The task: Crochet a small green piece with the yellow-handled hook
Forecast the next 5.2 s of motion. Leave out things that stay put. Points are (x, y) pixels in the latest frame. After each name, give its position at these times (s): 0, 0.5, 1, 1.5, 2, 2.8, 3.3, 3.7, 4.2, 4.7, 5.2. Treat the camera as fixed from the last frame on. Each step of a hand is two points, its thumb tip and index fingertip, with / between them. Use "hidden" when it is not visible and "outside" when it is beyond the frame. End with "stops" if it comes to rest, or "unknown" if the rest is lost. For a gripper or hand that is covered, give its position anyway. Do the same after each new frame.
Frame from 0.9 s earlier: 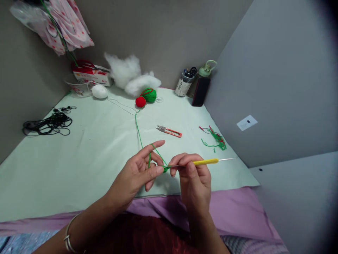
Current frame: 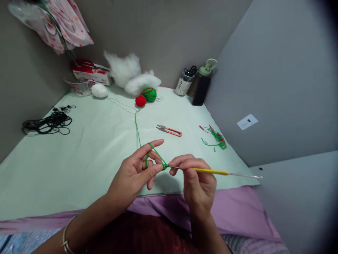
yellow-handled crochet hook: (210, 171) (203, 191) (204, 187) (190, 203) (196, 180) (200, 162) (188, 207) (202, 189) (195, 196) (205, 185) (202, 189)
left hand: (166, 162)/(164, 142) (161, 164)/(164, 148) (164, 164)/(157, 143) (167, 163)/(168, 148) (168, 164)/(166, 147) (166, 165)/(167, 149) (161, 164)/(161, 147) (163, 164)/(162, 147) (159, 165)/(161, 151) (163, 164)/(161, 147) (158, 164)/(164, 152)
right hand: (187, 167)/(179, 170) (175, 174)/(167, 173) (178, 174)/(169, 171) (169, 174)/(163, 172) (171, 168)/(163, 164) (186, 159)/(178, 162) (167, 179)/(159, 174) (174, 174)/(166, 173) (171, 176)/(163, 175) (178, 172)/(171, 173) (175, 175)/(166, 174)

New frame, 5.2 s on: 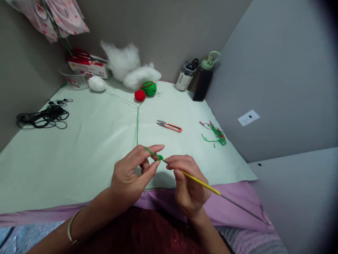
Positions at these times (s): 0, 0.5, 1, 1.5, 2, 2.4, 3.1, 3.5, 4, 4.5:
yellow-handled crochet hook: (203, 184) (195, 203) (175, 205) (205, 169) (197, 166) (175, 196) (200, 158) (196, 163) (201, 158) (174, 202)
small green crochet piece: (160, 157) (165, 161) (163, 158) (161, 163) (163, 164) (163, 160) (161, 162) (166, 161) (161, 163) (163, 162)
left hand: (157, 159)/(164, 147) (169, 163)/(164, 140) (168, 160)/(161, 139) (166, 163)/(166, 143) (167, 164)/(171, 149) (166, 156)/(165, 140) (165, 158)/(170, 142) (170, 161)/(169, 143) (165, 163)/(166, 144) (165, 163)/(164, 142)
right hand: (175, 170)/(166, 168) (170, 174)/(165, 168) (166, 171)/(158, 166) (184, 164)/(178, 164) (179, 161)/(173, 162) (164, 167)/(159, 160) (183, 155)/(177, 156) (177, 157)/(170, 156) (185, 157)/(177, 161) (166, 170)/(156, 166)

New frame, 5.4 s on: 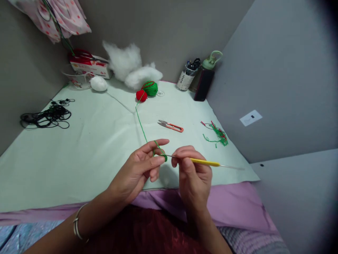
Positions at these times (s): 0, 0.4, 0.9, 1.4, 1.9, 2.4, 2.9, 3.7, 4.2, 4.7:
yellow-handled crochet hook: (204, 162) (200, 155) (203, 180) (176, 197) (194, 175) (196, 163) (204, 160) (200, 169) (197, 164) (195, 155)
left hand: (168, 155)/(169, 142) (167, 159)/(170, 148) (165, 160)/(167, 145) (169, 159)/(167, 143) (170, 159)/(168, 143) (169, 159)/(171, 147) (166, 161)/(168, 147) (170, 161)/(170, 144) (167, 161)/(168, 142) (162, 160)/(170, 146)
right hand: (182, 157)/(176, 157) (186, 152)/(178, 156) (178, 168)/(169, 166) (168, 168)/(161, 163) (170, 163)/(164, 158) (178, 157)/(170, 157) (183, 158)/(174, 160) (173, 161)/(166, 158) (178, 157)/(172, 157) (184, 153)/(177, 156)

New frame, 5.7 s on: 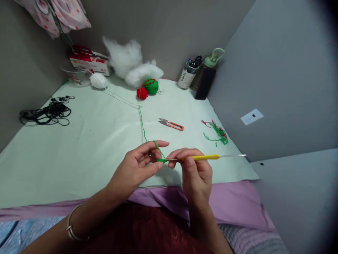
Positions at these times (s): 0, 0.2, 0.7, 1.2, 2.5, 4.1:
yellow-handled crochet hook: (204, 157) (194, 184) (199, 167) (201, 160) (188, 190) (274, 233)
small green crochet piece: (162, 160) (160, 158) (165, 160) (164, 160) (159, 161) (176, 237)
left hand: (166, 162)/(167, 145) (166, 160)/(164, 139) (170, 159)/(170, 143) (166, 157)/(168, 143) (161, 162)/(167, 145) (177, 253)/(190, 223)
right hand: (186, 156)/(177, 159) (170, 167)/(162, 161) (179, 158)/(171, 157) (183, 155)/(177, 156) (169, 170)/(160, 165) unknown

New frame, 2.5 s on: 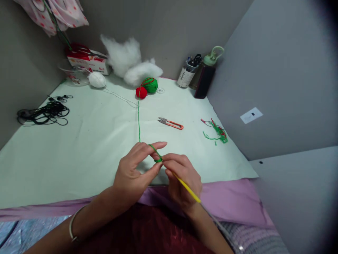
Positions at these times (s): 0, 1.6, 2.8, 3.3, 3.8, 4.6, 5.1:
yellow-handled crochet hook: (187, 188) (275, 231) (237, 158) (251, 163) (263, 168) (198, 150) (197, 151)
small green crochet piece: (158, 160) (175, 236) (232, 198) hidden hidden (191, 170) (190, 172)
red yarn ball: (141, 92) (141, 92) (139, 91) (112, 85) (78, 77) stops
left hand: (161, 161)/(166, 144) (177, 252)/(190, 222) (143, 92)/(141, 87) unknown

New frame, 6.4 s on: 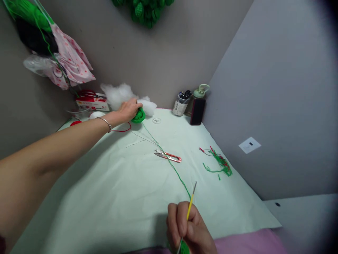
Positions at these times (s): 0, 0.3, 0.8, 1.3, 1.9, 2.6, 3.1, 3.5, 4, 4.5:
yellow-handled crochet hook: (190, 209) (190, 212) (188, 219) (189, 222) (184, 221) (183, 224) (211, 221) outside (190, 227) (189, 220)
small green crochet piece: (184, 248) (183, 253) outside outside outside outside (187, 245) outside (155, 228) (145, 226)
green yarn ball: (138, 116) (138, 121) (135, 121) (138, 119) (134, 121) (135, 126) stops
loose bundle of green yarn: hidden hidden (135, 107) (136, 93) (136, 90) (131, 58) (145, 136) stops
left hand: (142, 112)/(142, 107) (141, 120)/(142, 115) (141, 104)/(140, 102) (136, 87)/(142, 87) (136, 83)/(141, 87) (128, 37)/(134, 44) (153, 170)/(167, 151) (108, 174)/(137, 238) (153, 230)/(158, 190) (148, 225)/(153, 194)
right hand: (187, 228)/(181, 236) (187, 231)/(180, 238) (186, 239)/(179, 243) (184, 245)/(177, 249) (178, 248)/(171, 253) (178, 252)/outside (194, 223)/(186, 226) (171, 252)/(163, 252) (165, 215)/(160, 213) (171, 212)/(162, 218)

